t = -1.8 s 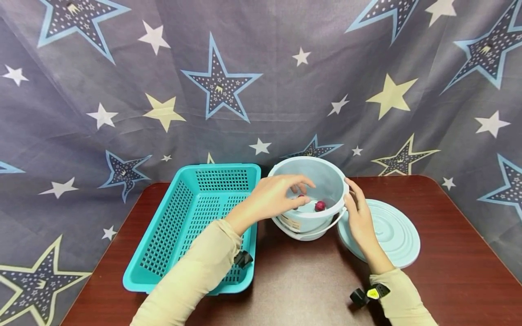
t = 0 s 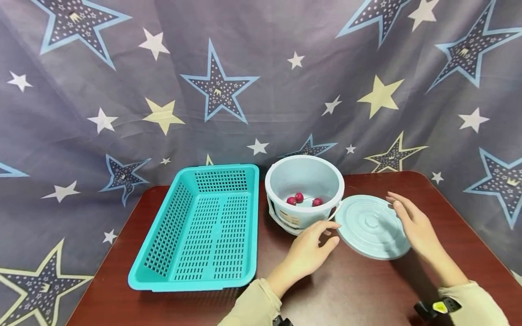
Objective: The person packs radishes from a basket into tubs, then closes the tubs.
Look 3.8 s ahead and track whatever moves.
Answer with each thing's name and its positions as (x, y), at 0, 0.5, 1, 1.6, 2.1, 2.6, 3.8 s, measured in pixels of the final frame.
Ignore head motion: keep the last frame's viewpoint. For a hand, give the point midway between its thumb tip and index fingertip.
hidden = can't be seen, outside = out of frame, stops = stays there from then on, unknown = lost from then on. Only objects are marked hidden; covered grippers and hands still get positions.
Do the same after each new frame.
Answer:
round pale blue lid: (372, 225) (372, 225) (373, 225) (377, 227) (389, 228) (406, 221) (347, 189)
left hand: (334, 231) (341, 231) (343, 225) (347, 227) (347, 226) (361, 221) (303, 193)
right hand: (384, 197) (403, 220) (398, 225) (406, 224) (419, 225) (439, 219) (387, 187)

